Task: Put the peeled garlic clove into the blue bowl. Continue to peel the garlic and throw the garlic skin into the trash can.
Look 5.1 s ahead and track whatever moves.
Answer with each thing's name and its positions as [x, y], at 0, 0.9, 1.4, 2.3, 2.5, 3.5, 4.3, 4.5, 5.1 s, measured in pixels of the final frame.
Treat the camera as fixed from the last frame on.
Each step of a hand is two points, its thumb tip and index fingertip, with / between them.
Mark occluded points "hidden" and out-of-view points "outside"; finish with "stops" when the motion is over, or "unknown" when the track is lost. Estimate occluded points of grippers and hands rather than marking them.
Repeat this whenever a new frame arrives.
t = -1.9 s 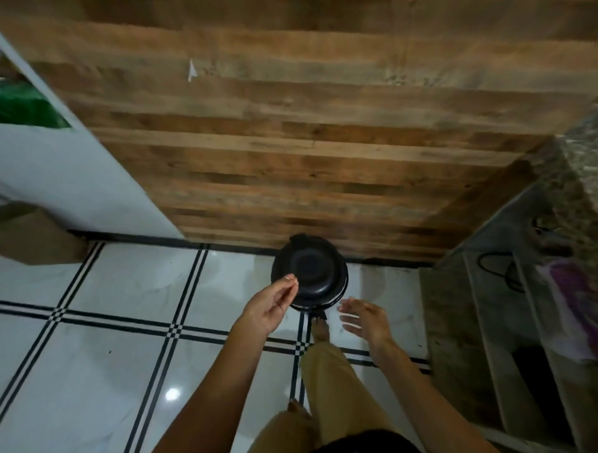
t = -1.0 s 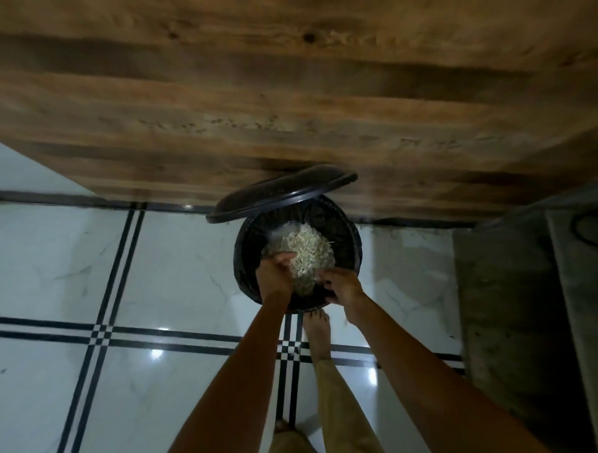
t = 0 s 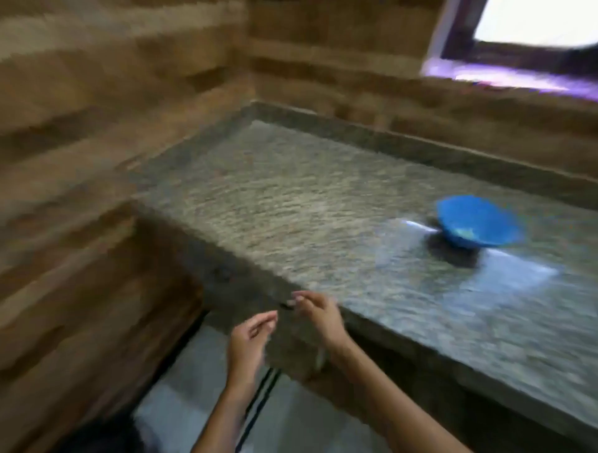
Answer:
unpeeled garlic piece with stem: hidden outside outside [567, 331] hidden hidden outside stops
small garlic clove: hidden hidden hidden [549, 322] [543, 319] [513, 304] hidden hidden hidden
left hand: [274, 326]/[281, 318] [477, 229]/[480, 229] [596, 318]/[597, 313] [546, 310]/[555, 322] [527, 298]/[525, 301] [511, 295]/[510, 289] [524, 315]/[521, 315] [522, 319]/[521, 318] [520, 312]/[517, 311]
right hand: [295, 304]/[286, 302] outside [584, 317]/[579, 308] [562, 324]/[559, 322] outside outside/[597, 321] [536, 330]/[544, 305] [531, 330]/[543, 305] [579, 329]/[577, 325]

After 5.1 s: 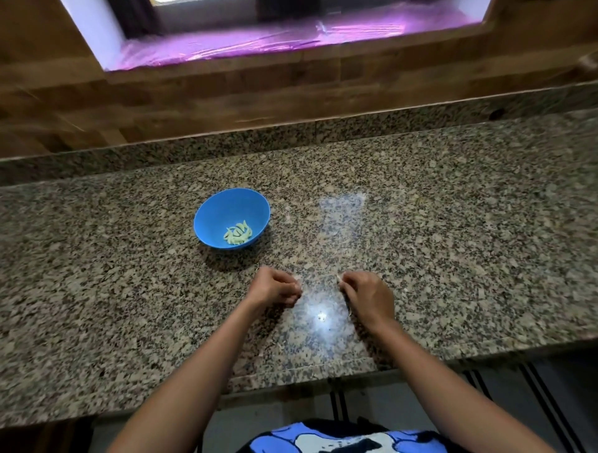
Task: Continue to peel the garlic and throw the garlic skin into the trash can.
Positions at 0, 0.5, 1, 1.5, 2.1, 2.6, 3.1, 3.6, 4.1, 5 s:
small garlic clove: hidden [304, 290] [305, 280] [302, 280] [317, 282] [309, 295] [308, 289] [307, 287] [286, 285] [252, 283]
left hand: [297, 290]/[296, 290] [302, 293]/[305, 292] [300, 277]/[302, 280] [297, 276]/[296, 285] [286, 285]/[291, 290] [305, 291]/[305, 280] [307, 292]/[305, 279] [306, 293]/[303, 278] [278, 281]/[279, 263] [287, 315]/[291, 314]
right hand: [340, 278]/[342, 272] [305, 289]/[301, 281] [302, 279]/[304, 287] [305, 281]/[302, 291] [316, 285]/[314, 287] [312, 292]/[308, 303] [309, 293]/[304, 298] [308, 289]/[303, 297] [326, 290]/[320, 264] [317, 289]/[317, 267]

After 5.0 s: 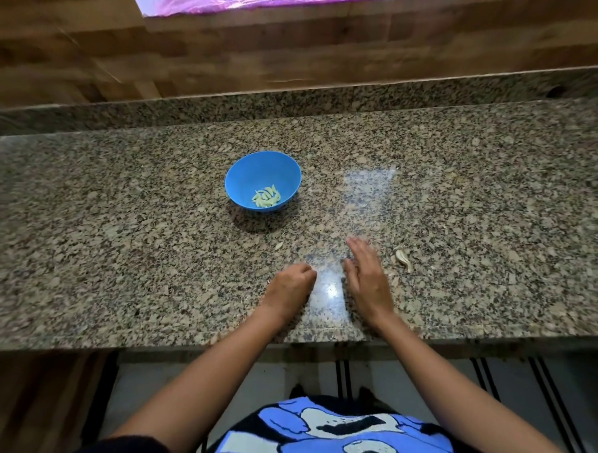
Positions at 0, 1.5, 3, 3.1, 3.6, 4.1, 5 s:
bunch of garlic skins: hidden [389, 297] outside outside outside hidden hidden
left hand: [310, 280]/[314, 280] [357, 307]/[369, 283] outside outside outside outside [222, 311]/[225, 297]
right hand: [344, 256]/[346, 235] [390, 284]/[385, 280] outside outside outside outside [263, 308]/[255, 295]

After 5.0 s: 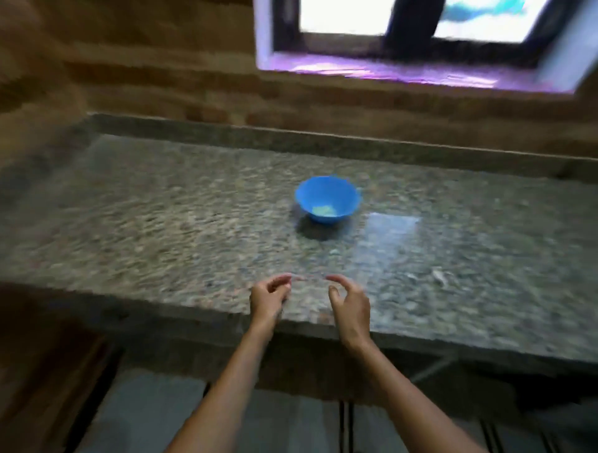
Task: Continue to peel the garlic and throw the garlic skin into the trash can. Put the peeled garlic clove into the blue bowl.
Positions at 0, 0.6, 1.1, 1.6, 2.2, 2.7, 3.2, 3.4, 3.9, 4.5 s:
slender garlic clove: [409, 276] [409, 276] hidden hidden [388, 265] [388, 261] [385, 258] [386, 259] [391, 265] [391, 264]
left hand: [287, 291]/[289, 282] [344, 233]/[348, 230] [397, 249]/[393, 259] [377, 269]/[377, 269] [390, 259]/[391, 261] [384, 254]/[386, 253] [381, 254]/[382, 259] [382, 253]/[381, 253] [373, 252]/[372, 265] [392, 260]/[389, 252]
right hand: [330, 288]/[323, 277] [414, 280]/[414, 266] [409, 274]/[407, 269] [393, 274]/[398, 257] [392, 266]/[390, 257] [392, 262]/[387, 267] [389, 252]/[387, 261] [390, 256]/[385, 262] [392, 262]/[391, 270] [395, 262]/[391, 269]

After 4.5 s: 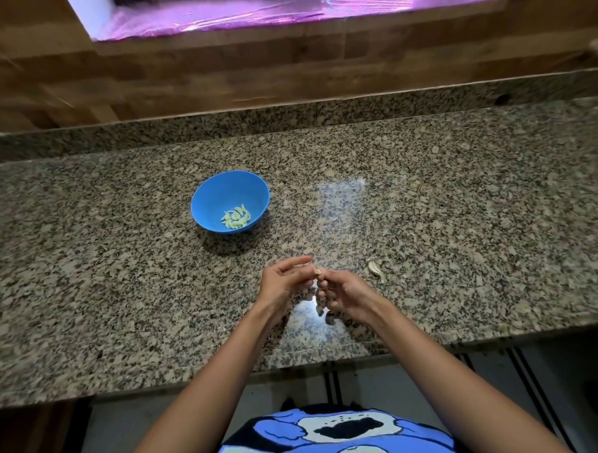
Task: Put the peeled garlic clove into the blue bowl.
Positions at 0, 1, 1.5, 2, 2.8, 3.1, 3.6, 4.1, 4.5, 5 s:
slender garlic clove: [317, 272] [312, 279] [307, 272] [312, 274] [313, 275] [311, 274] [313, 273] [319, 265] [312, 267] [289, 267]
left hand: [314, 271]/[311, 259] [306, 282]/[307, 275] [300, 272]/[298, 263] [312, 275]/[312, 274] [307, 279]/[309, 275] [305, 279]/[305, 272] [309, 275]/[310, 272] [318, 272]/[318, 265] [308, 273]/[313, 270] [294, 273]/[296, 266]
right hand: [319, 270]/[314, 283] [317, 284]/[310, 283] [318, 267]/[308, 278] [314, 274]/[311, 271] [315, 275]/[310, 275] [330, 267]/[328, 280] [318, 274]/[315, 272] [316, 269]/[316, 264] [312, 272]/[308, 261] [319, 271]/[316, 273]

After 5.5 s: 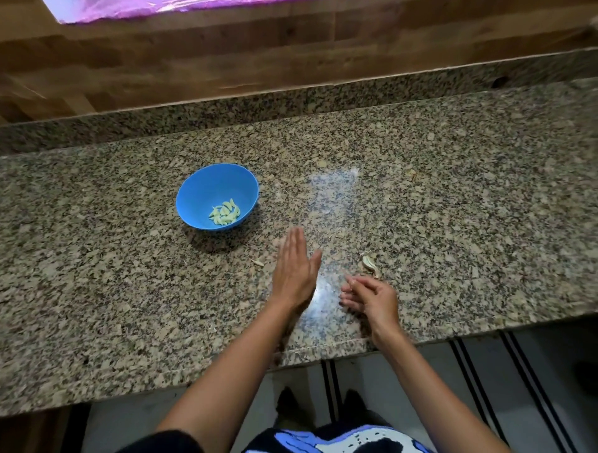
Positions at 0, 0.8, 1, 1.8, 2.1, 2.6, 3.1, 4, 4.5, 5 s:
unpeeled garlic piece with stem: [370, 264] [370, 264] [370, 264] [370, 264] [370, 264] [370, 264] [370, 264] [370, 264] [369, 262] [326, 254]
left hand: [317, 249]/[298, 226] [223, 329]/[226, 324] [158, 359]/[150, 359] outside outside outside outside [168, 349]/[178, 332] [257, 259]/[264, 251] [321, 258]/[322, 252]
right hand: [350, 281]/[345, 279] [266, 304]/[263, 307] [187, 354]/[186, 355] outside outside outside outside [223, 349]/[214, 333] [362, 265]/[375, 244] [327, 260]/[334, 249]

